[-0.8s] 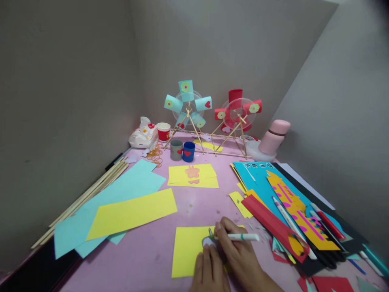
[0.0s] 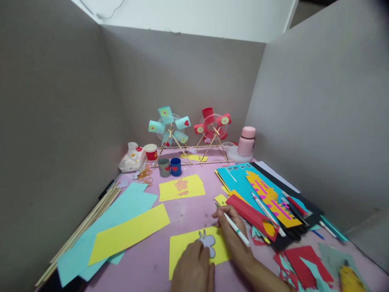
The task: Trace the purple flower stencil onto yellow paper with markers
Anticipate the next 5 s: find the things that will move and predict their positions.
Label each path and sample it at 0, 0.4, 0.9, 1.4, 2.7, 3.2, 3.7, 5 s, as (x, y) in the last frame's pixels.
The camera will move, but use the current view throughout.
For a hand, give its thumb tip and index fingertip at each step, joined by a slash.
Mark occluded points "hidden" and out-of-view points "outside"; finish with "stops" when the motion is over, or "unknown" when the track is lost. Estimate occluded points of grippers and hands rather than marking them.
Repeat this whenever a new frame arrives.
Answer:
white marker with green tip: (234, 226) (219, 246) (255, 268) (241, 255) (228, 242) (233, 237) (233, 235) (228, 245)
purple flower stencil: (208, 244) (208, 244) (223, 270) outside hidden hidden hidden hidden
left hand: (201, 258)/(208, 252) (193, 256)/(196, 237) (189, 243)/(191, 229) (186, 265)/(190, 232) (188, 272)/(192, 240) (189, 273)/(191, 242) unknown
right hand: (221, 210)/(218, 216) (216, 255)/(210, 237) (243, 280)/(235, 264) (234, 253)/(226, 240) (211, 238)/(213, 241) (214, 232)/(216, 236) (215, 231)/(217, 235) (213, 238)/(213, 245)

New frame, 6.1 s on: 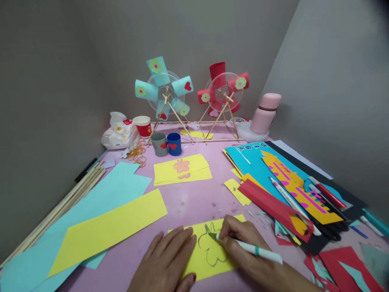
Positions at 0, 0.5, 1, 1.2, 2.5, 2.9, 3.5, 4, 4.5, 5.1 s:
white marker with green tip: (247, 247) (246, 244) (251, 243) (250, 238) (250, 240) (248, 239) (251, 240) (249, 240) (249, 244) (241, 243)
right hand: (225, 239)/(224, 246) (226, 238)/(225, 245) (228, 235)/(228, 242) (228, 228)/(229, 236) (230, 233)/(229, 240) (228, 232)/(229, 239) (231, 232)/(230, 241) (230, 232)/(229, 240) (226, 233)/(226, 240) (220, 233)/(220, 242)

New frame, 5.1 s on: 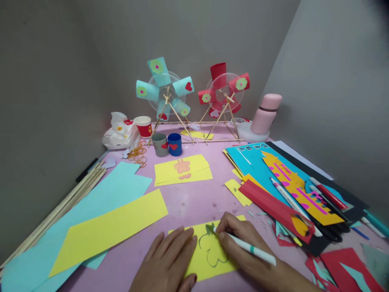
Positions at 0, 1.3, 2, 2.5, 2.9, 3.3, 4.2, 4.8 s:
white marker with green tip: (243, 244) (248, 244) (242, 244) (252, 238) (253, 236) (250, 237) (250, 239) (251, 241)
right hand: (221, 234)/(221, 243) (226, 236)/(226, 243) (220, 233)/(222, 242) (226, 228)/(228, 235) (231, 227)/(231, 233) (229, 226)/(229, 235) (229, 230)/(230, 238) (231, 232)/(231, 240)

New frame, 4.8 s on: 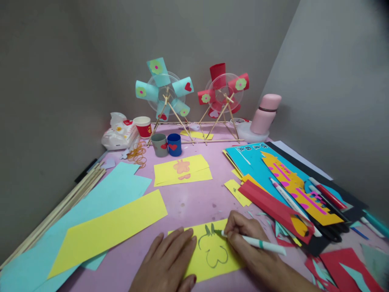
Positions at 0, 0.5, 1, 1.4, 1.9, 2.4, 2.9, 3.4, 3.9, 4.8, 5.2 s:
white marker with green tip: (251, 242) (251, 242) (250, 243) (252, 244) (251, 244) (248, 245) (249, 246) (252, 247) (252, 247) (249, 253) (247, 255)
right hand: (231, 233)/(230, 241) (232, 233)/(229, 242) (231, 234)/(230, 243) (230, 237)/(229, 243) (230, 238)/(229, 244) (227, 239)/(226, 247) (228, 240)/(226, 247) (229, 242)/(230, 249) (229, 241)/(228, 248) (224, 244)/(225, 250) (223, 246)/(224, 251)

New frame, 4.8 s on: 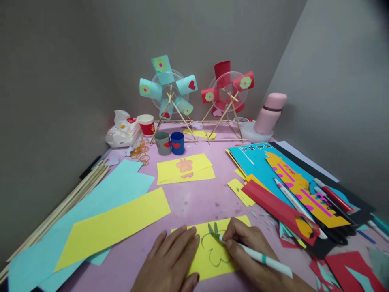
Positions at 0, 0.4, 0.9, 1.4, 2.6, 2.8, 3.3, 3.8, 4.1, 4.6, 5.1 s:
white marker with green tip: (252, 253) (250, 255) (247, 258) (245, 261) (248, 261) (246, 261) (249, 260) (253, 256) (249, 257) (247, 261) (249, 255)
right hand: (228, 243)/(229, 249) (226, 245)/(227, 250) (223, 246)/(224, 253) (221, 251)/(220, 259) (225, 256)/(226, 262) (224, 258)/(224, 264) (230, 258)/(228, 262) (232, 254)/(230, 260) (224, 253)/(226, 252) (226, 260)/(222, 264) (228, 253)/(227, 254)

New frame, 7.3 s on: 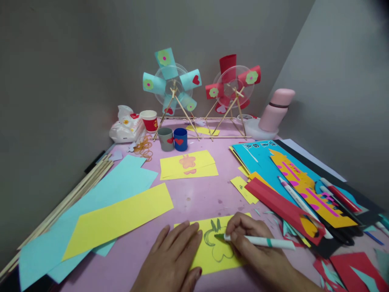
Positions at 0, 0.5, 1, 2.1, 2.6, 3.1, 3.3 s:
right hand: (231, 239)/(230, 243) (229, 230)/(230, 242) (225, 236)/(225, 244) (230, 236)/(231, 246) (229, 239)/(227, 248) (231, 240)/(230, 250) (232, 233)/(231, 244)

